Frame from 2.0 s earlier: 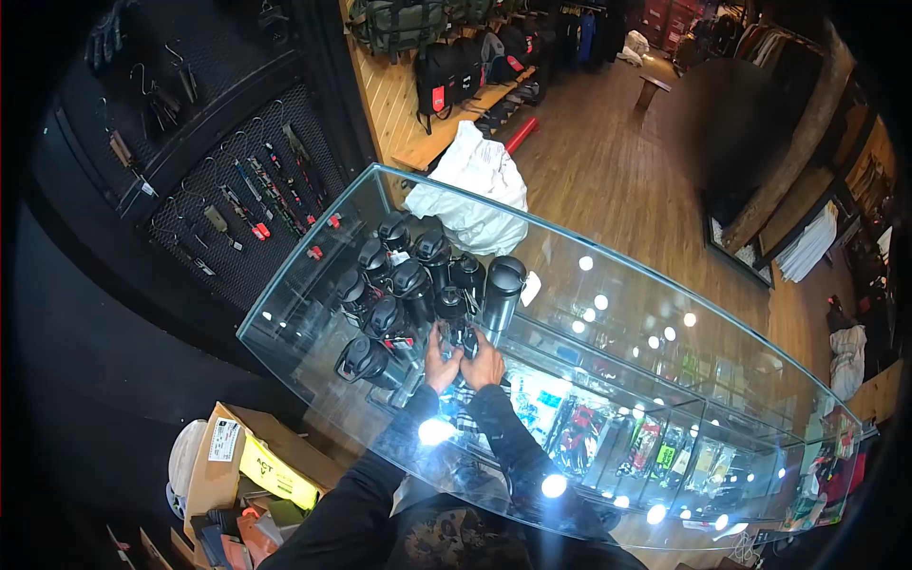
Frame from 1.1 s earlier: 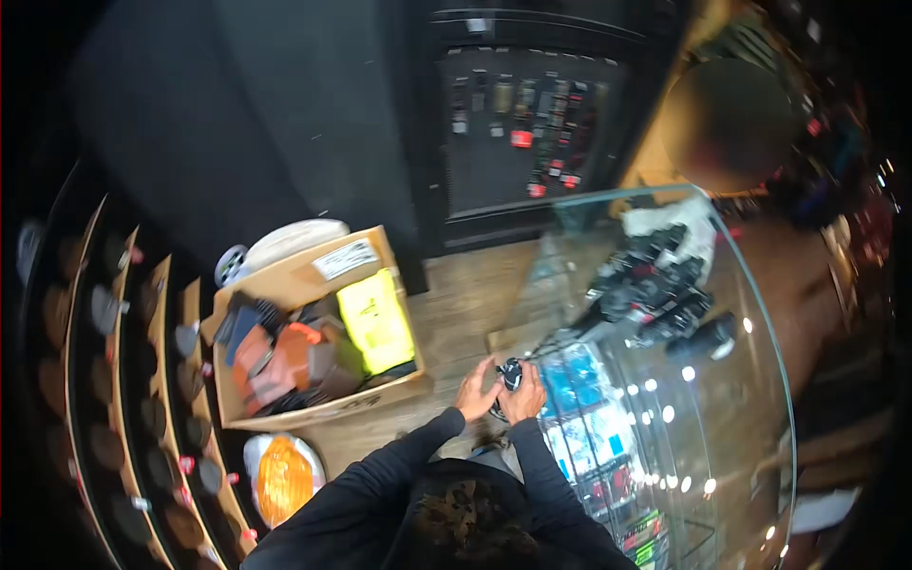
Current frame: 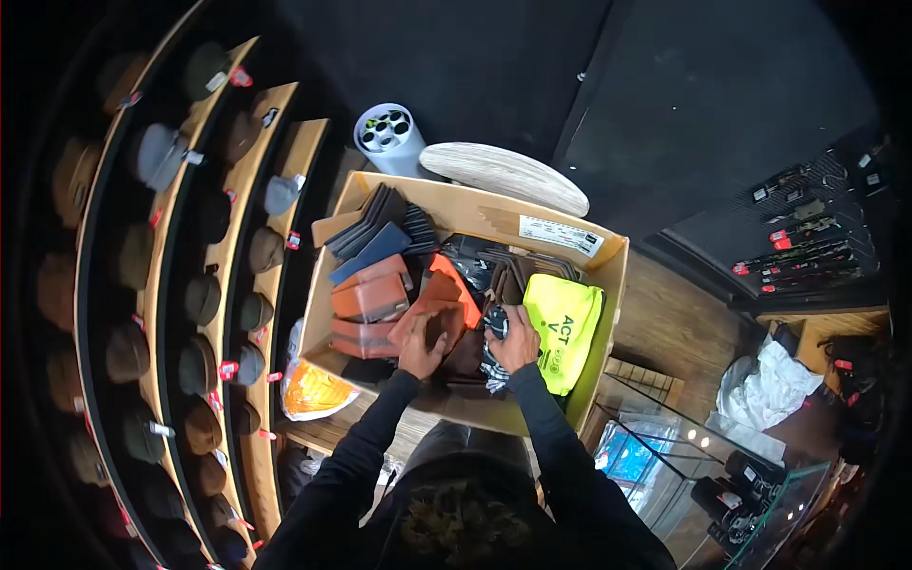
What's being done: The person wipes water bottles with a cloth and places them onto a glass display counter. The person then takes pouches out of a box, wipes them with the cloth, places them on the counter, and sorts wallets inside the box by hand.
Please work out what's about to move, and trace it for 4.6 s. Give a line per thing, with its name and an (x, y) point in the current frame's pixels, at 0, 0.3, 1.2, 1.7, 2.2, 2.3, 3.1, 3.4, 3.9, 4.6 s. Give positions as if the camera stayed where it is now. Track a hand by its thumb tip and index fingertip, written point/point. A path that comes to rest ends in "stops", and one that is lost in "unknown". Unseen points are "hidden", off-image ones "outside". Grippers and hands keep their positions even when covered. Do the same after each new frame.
black and white plaid cloth: (496, 346) (499, 327) (491, 295) (516, 292) (510, 323) (482, 376) (493, 535) outside outside outside
black bottle with yellow stripes: hidden hidden hidden hidden (466, 292) (454, 310) (491, 447) (569, 524) (591, 567) outside
tan leather wallet: (429, 316) (432, 316) (396, 314) (385, 315) (433, 298) stops
left hand: (443, 336)/(432, 313) (466, 315)/(473, 300) (440, 310)/(439, 305) (427, 317)/(426, 310) (455, 309)/(445, 264) (455, 322)/(454, 282) (482, 428)/(496, 401) (556, 534)/(574, 518) outside/(595, 562) outside
right hand: (489, 330)/(501, 308) (486, 319)/(483, 294) (447, 278)/(449, 283) (465, 282)/(470, 276) (480, 324)/(483, 292) (464, 343)/(470, 309) (510, 510)/(535, 496) outside outside outside

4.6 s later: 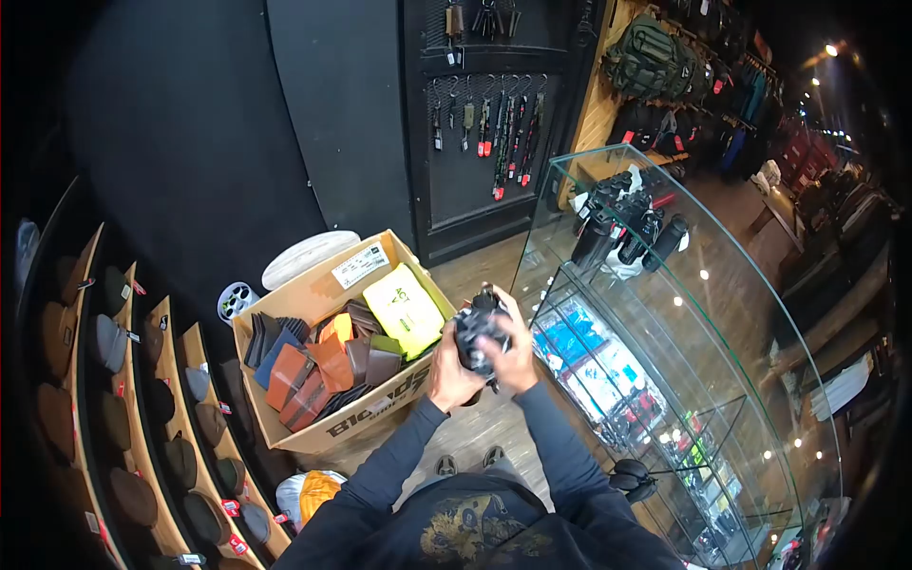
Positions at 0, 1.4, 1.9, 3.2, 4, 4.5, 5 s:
black and white plaid cloth: (480, 331) (504, 326) (509, 310) (546, 293) (532, 327) (629, 365) (702, 332)
black bottle with yellow stripes: (477, 346) (498, 353) (501, 340) (516, 313) (510, 288) (635, 324) (672, 315)
left hand: (492, 363)/(467, 323) (501, 383)/(500, 335) (515, 373)/(509, 335) (522, 359)/(502, 269) (501, 318)/(493, 270) (611, 352)/(610, 286) (659, 330)/(656, 297)
right hand: (472, 342)/(475, 314) (495, 331)/(516, 263) (495, 314)/(537, 260) (516, 294)/(523, 280) (513, 317)/(533, 294) (605, 345)/(619, 334) (676, 322)/(687, 307)

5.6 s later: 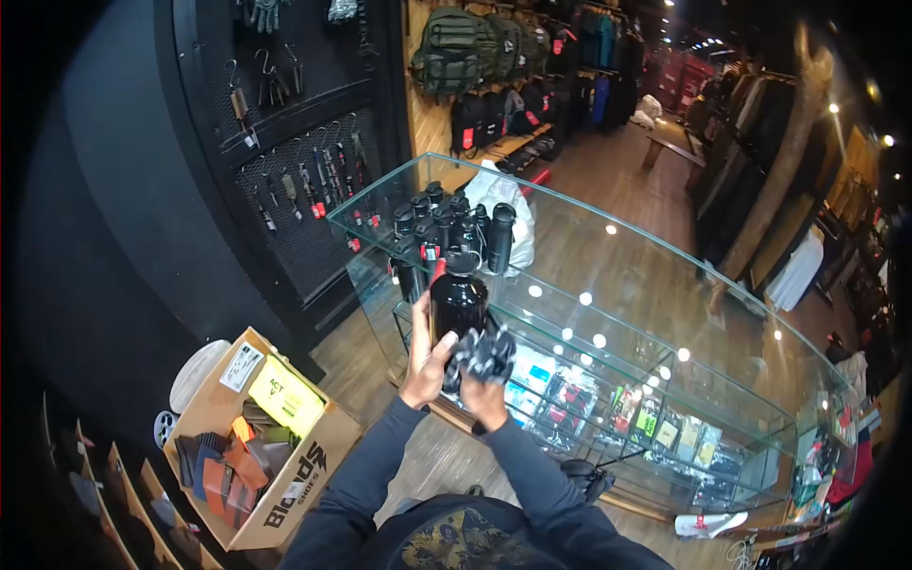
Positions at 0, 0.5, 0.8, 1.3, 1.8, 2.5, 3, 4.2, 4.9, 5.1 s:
black and white plaid cloth: (484, 356) (481, 334) (451, 331) (429, 300) (392, 292) (427, 372) (453, 338) (461, 302) stops
black bottle with yellow stripes: (457, 315) (443, 300) (415, 294) (372, 278) (343, 284) (386, 331) (431, 300) (454, 268) stops
left hand: (453, 333)/(436, 288) (442, 331)/(420, 276) (401, 305)/(394, 267) (364, 288)/(370, 252) (366, 312)/(357, 269) (399, 358)/(397, 324) (444, 324)/(432, 291) (456, 295)/(446, 285) stops
right hand: (461, 350)/(468, 322) (449, 330)/(450, 319) (420, 325)/(439, 294) (398, 291)/(409, 279) (365, 287)/(375, 273) (412, 360)/(432, 355) (437, 340)/(459, 307) (458, 291)/(473, 273) stops

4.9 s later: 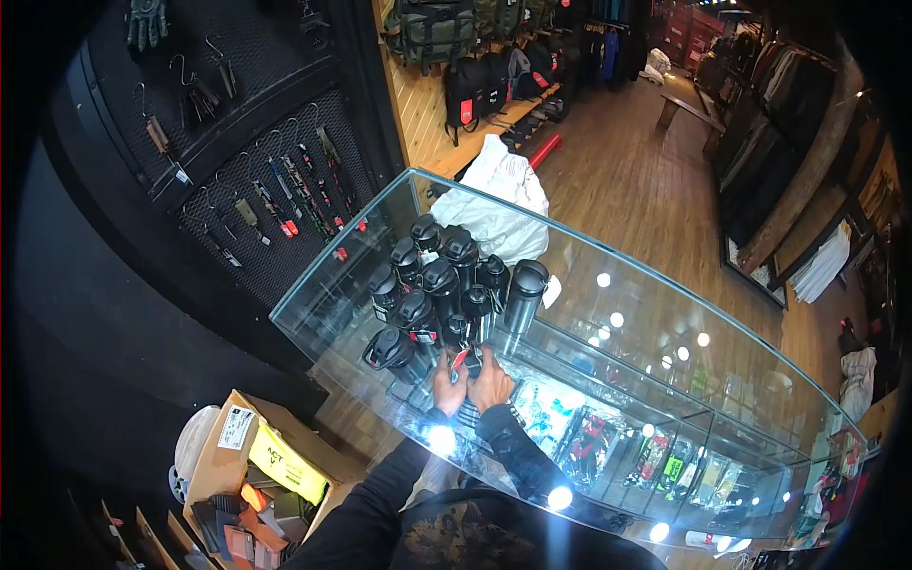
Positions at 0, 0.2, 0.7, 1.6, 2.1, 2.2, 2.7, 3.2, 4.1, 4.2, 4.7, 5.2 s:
black and white plaid cloth: (472, 382) (471, 383) (468, 382) (389, 449) (280, 499) (267, 505) (249, 478) (254, 475) (252, 496) (256, 499) (267, 489) (219, 433)
orange pouch: (252, 497) (252, 497) (252, 497) (252, 497) (252, 497) (252, 497) (252, 497) (252, 497) (252, 497) (252, 497) (240, 495) (219, 465)
tan leather wallet: (262, 533) (262, 533) (262, 533) (262, 533) (262, 533) (262, 533) (262, 533) (262, 533) (247, 516) (254, 516) (276, 524) (262, 539)
left hand: (463, 366)/(448, 346) (461, 366)/(446, 349) (460, 370)/(445, 352) (354, 450)/(339, 434) unknown
right hand: (469, 371)/(485, 345) (466, 371)/(484, 346) (459, 370)/(481, 346) (374, 439)/(394, 431) (264, 490)/(273, 481) (252, 495)/(259, 487) (248, 487)/(253, 475) (238, 473)/(240, 457) (240, 495)/(241, 480) (244, 499)/(247, 481) (255, 498)/(251, 489) (223, 441)/(218, 429)

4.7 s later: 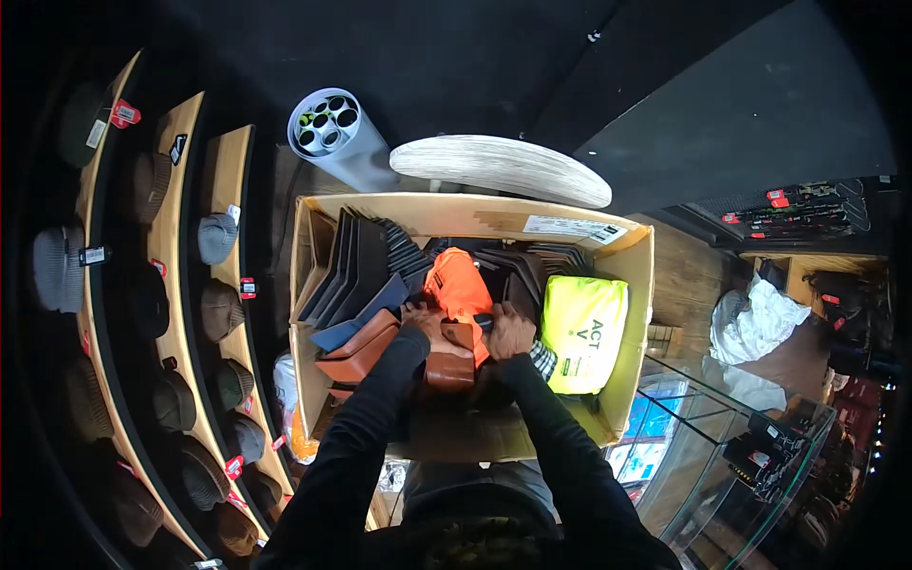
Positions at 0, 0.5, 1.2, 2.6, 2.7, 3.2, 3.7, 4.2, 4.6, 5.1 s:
black and white plaid cloth: (539, 356) (637, 295) (502, 320) outside outside outside outside outside outside outside
smoky translucent bottle with black lid: hidden hidden hidden outside (543, 566) outside outside outside outside outside
orange pouch: (462, 292) (567, 305) (557, 259) stops
tan leather wallet: (450, 356) (435, 385) (431, 405) stops
left hand: (464, 357)/(442, 312) (446, 386)/(450, 363) (437, 401)/(440, 388) outside/(556, 557) outside/(563, 545) outside outside outside outside outside
right hand: (486, 324)/(494, 311) (630, 310)/(639, 286) (459, 342)/(461, 338) outside/(727, 565) outside/(640, 566) outside unknown

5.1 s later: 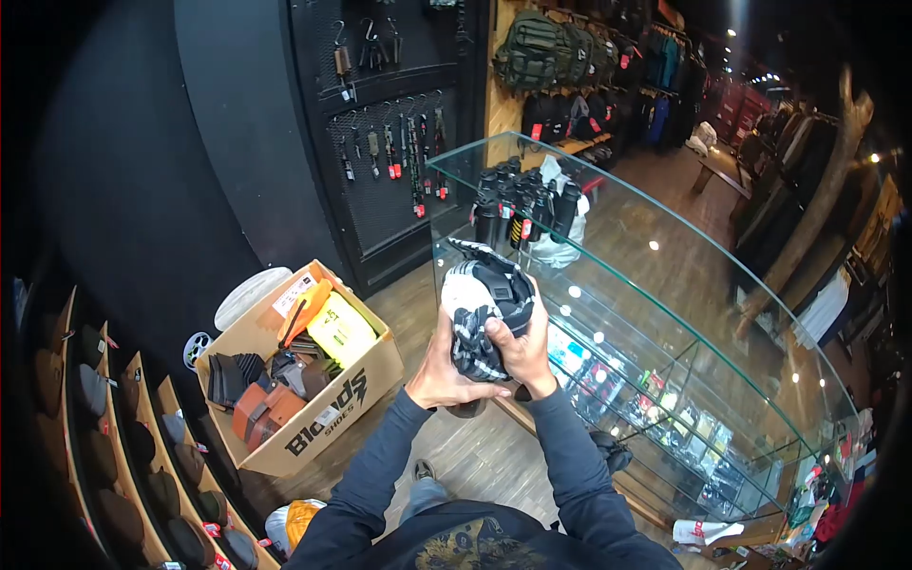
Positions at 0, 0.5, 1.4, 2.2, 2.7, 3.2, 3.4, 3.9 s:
black and white plaid cloth: (482, 325) (359, 243) (439, 195) (443, 186) (432, 206) (441, 211) (437, 234) (487, 193)
smoky translucent bottle with black lid: (482, 328) (376, 304) (390, 245) (412, 244) (406, 248) (409, 245) (399, 245) (402, 238)
left hand: (502, 395)/(465, 298) (374, 349)/(398, 310) (397, 283)/(379, 234) (430, 249)/(418, 213) (419, 256)/(416, 222) (416, 255)/(419, 219) (417, 259)/(419, 220) (405, 250)/(397, 216)
right hand: (481, 320)/(502, 268) (359, 242)/(366, 229) (473, 168)/(461, 177) (444, 222)/(426, 178) (445, 217)/(438, 195) (438, 208)/(443, 198) (438, 202)/(445, 205) (520, 177)/(511, 171)

